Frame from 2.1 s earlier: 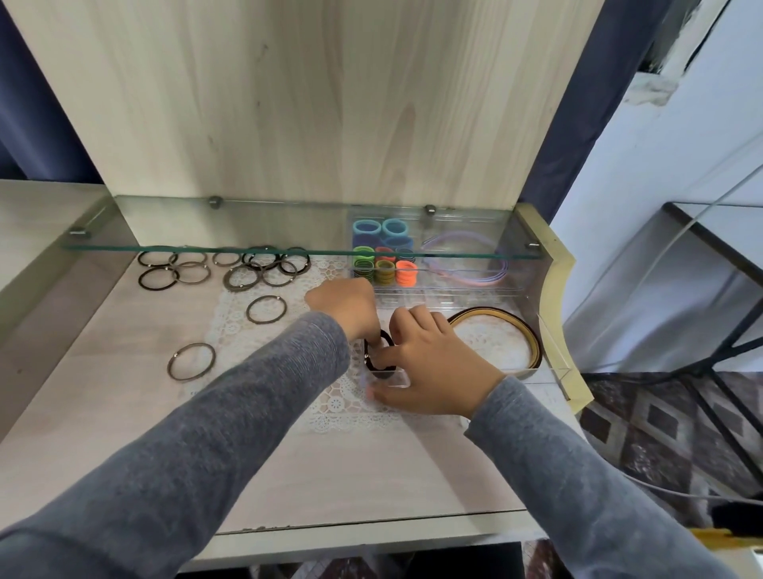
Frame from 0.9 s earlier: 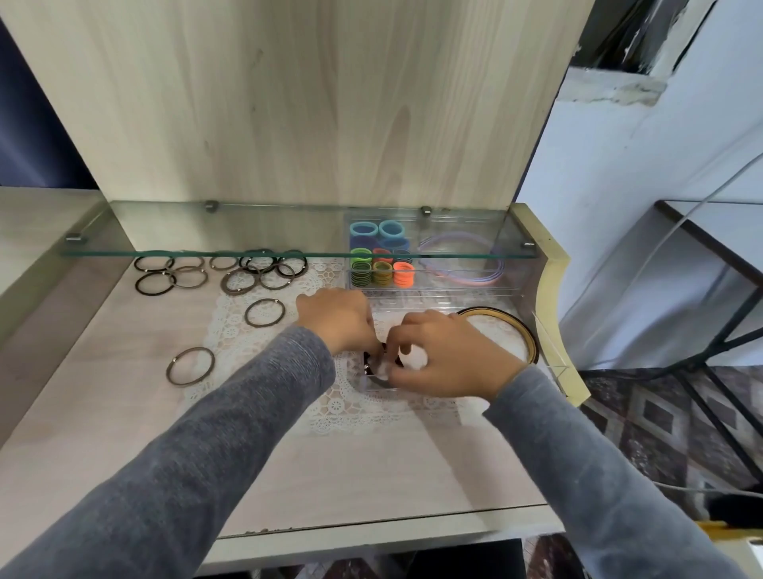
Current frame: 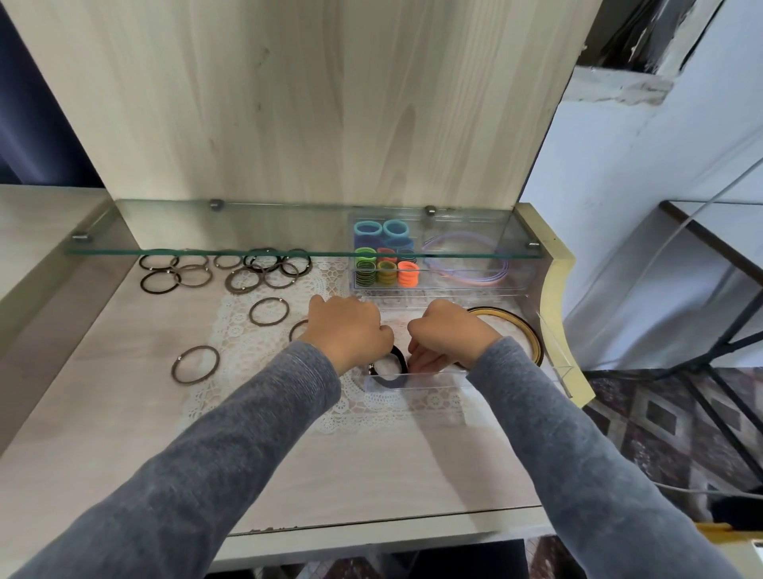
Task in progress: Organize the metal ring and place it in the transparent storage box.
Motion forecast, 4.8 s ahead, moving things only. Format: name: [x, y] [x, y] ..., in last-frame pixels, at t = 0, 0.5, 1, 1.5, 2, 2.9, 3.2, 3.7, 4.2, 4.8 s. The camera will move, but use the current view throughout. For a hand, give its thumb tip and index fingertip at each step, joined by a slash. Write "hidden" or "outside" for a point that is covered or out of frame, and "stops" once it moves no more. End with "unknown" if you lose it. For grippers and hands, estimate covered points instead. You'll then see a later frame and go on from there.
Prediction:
left hand: [381, 320]/[361, 340] [375, 316]/[365, 339] [376, 313]/[362, 337] [381, 300]/[361, 340] [394, 290]/[373, 339] [384, 295]/[378, 330] [333, 313]/[341, 302] [233, 349]/[229, 332] [180, 360]/[165, 347] [176, 358]/[183, 351]
right hand: [419, 333]/[411, 344] [414, 336]/[404, 353] [418, 341]/[408, 355] [415, 343]/[402, 356] [413, 337]/[401, 351] [418, 338]/[407, 353] [411, 321]/[402, 321] [305, 331]/[302, 318] [309, 335]/[322, 319] [308, 328]/[310, 323]

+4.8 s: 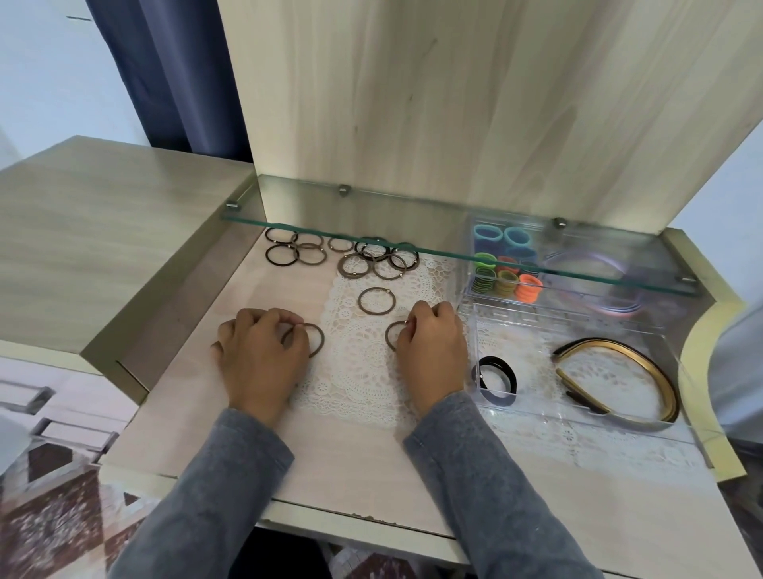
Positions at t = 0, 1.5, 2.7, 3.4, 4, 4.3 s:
bronze metal ring: [305, 340] [360, 339] [357, 348] stops
bronze metal ring: [402, 335] [396, 311] [360, 342] stops
bronze metal ring: [377, 301] [377, 301] [377, 301] [377, 301] [391, 316] [390, 321]
left hand: [295, 329]/[300, 324] [348, 352]/[355, 349] [319, 339]/[316, 311] stops
right hand: [415, 325]/[416, 320] [414, 309]/[408, 305] [366, 352]/[370, 349] [388, 298]/[402, 293] [414, 306]/[408, 299] [409, 306]/[399, 302]

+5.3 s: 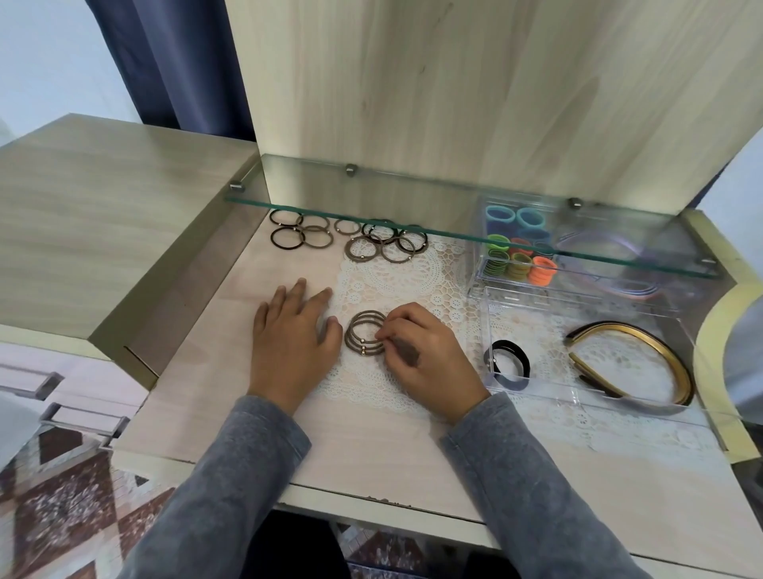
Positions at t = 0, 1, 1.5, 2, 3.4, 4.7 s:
bronze metal ring: [362, 248] [362, 248] [365, 247] [366, 248] [370, 330] [369, 332]
bronze metal ring: [397, 251] [397, 251] [394, 263] [401, 265] [409, 265] [397, 286]
left hand: [330, 323]/[325, 292] [328, 303]/[326, 282] [352, 252]/[354, 245] [357, 255]/[357, 251] [362, 334]/[366, 331] [343, 307]/[342, 280]
right hand: [386, 340]/[379, 334] [415, 282]/[419, 242] [419, 282]/[414, 267] [416, 281]/[411, 272] [414, 279]/[415, 276] [403, 301]/[401, 299]

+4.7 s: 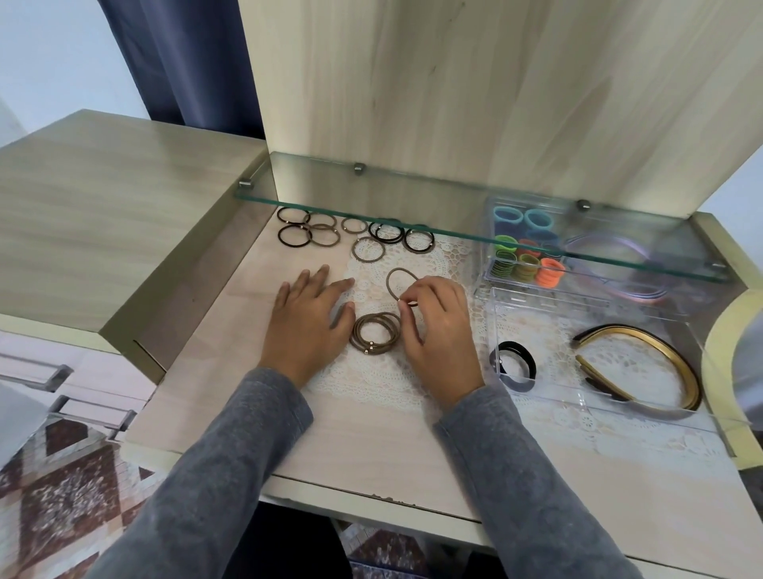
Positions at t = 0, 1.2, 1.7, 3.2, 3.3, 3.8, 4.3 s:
bronze metal ring: [404, 285] [376, 325] hidden hidden hidden hidden hidden
bunch of bronze metal rings: hidden hidden [370, 338] [400, 279] [398, 278] [392, 285] [391, 287]
left hand: [350, 306]/[348, 279] [339, 306]/[348, 278] [339, 307]/[347, 280] [347, 263]/[397, 274] [344, 262]/[396, 273] [367, 262]/[414, 272] [383, 273]/[402, 262]
right hand: [410, 301]/[408, 298] [386, 354]/[382, 336] [382, 357]/[381, 345] [402, 292]/[403, 290] [399, 293]/[401, 290] [397, 300]/[398, 295] [395, 302]/[400, 300]

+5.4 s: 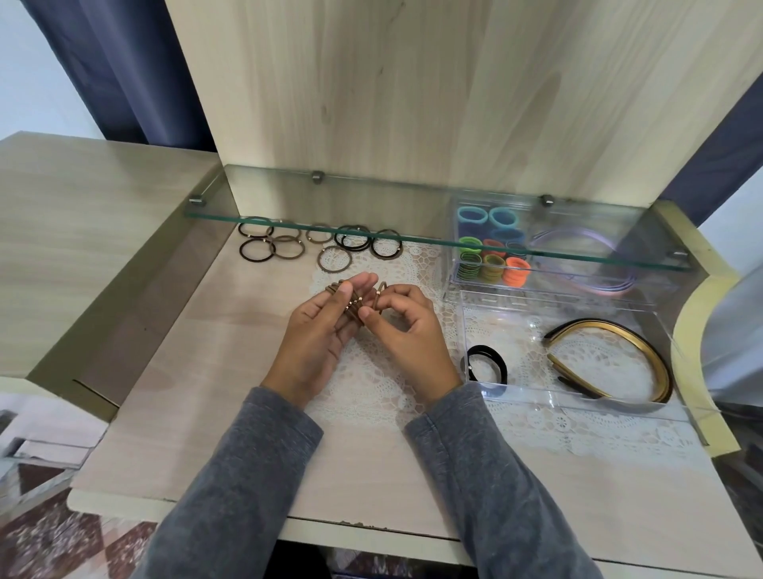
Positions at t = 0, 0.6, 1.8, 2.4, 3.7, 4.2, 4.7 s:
bunch of bronze metal rings: [354, 302] [348, 303] [345, 301] [343, 303] [443, 312] [521, 326] [529, 359]
left hand: [347, 286]/[367, 276] [342, 285]/[362, 278] [339, 285]/[361, 278] [305, 273]/[368, 282] [433, 313]/[429, 315] [513, 303]/[510, 321] [519, 346]/[506, 330]
right hand: [359, 308]/[363, 310] [396, 291]/[384, 280] [366, 311]/[361, 302] [361, 330]/[351, 309] [468, 332]/[467, 327] [561, 357]/[548, 351] [550, 391]/[538, 387]

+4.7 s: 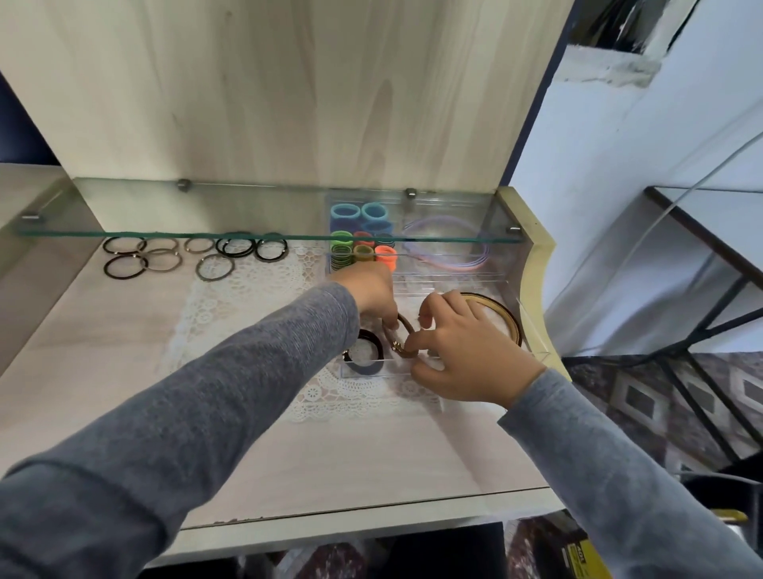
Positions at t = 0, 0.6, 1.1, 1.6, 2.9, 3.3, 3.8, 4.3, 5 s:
bunch of bronze metal rings: [401, 335] [411, 346] [410, 350] stops
left hand: [398, 326]/[383, 314] [407, 343]/[391, 326] [401, 343]/[391, 328] [401, 289]/[393, 314] [408, 312]/[399, 327] [403, 345]/[411, 327] [414, 343]/[412, 325] [412, 344]/[413, 329] [396, 314]/[392, 319]
right hand: [413, 359]/[410, 359] [410, 382]/[415, 365] [406, 380]/[407, 357] [439, 304]/[440, 329] [433, 299]/[428, 333] [434, 319]/[434, 336] [436, 319]/[434, 341] [435, 316]/[434, 334] [435, 322]/[432, 344]

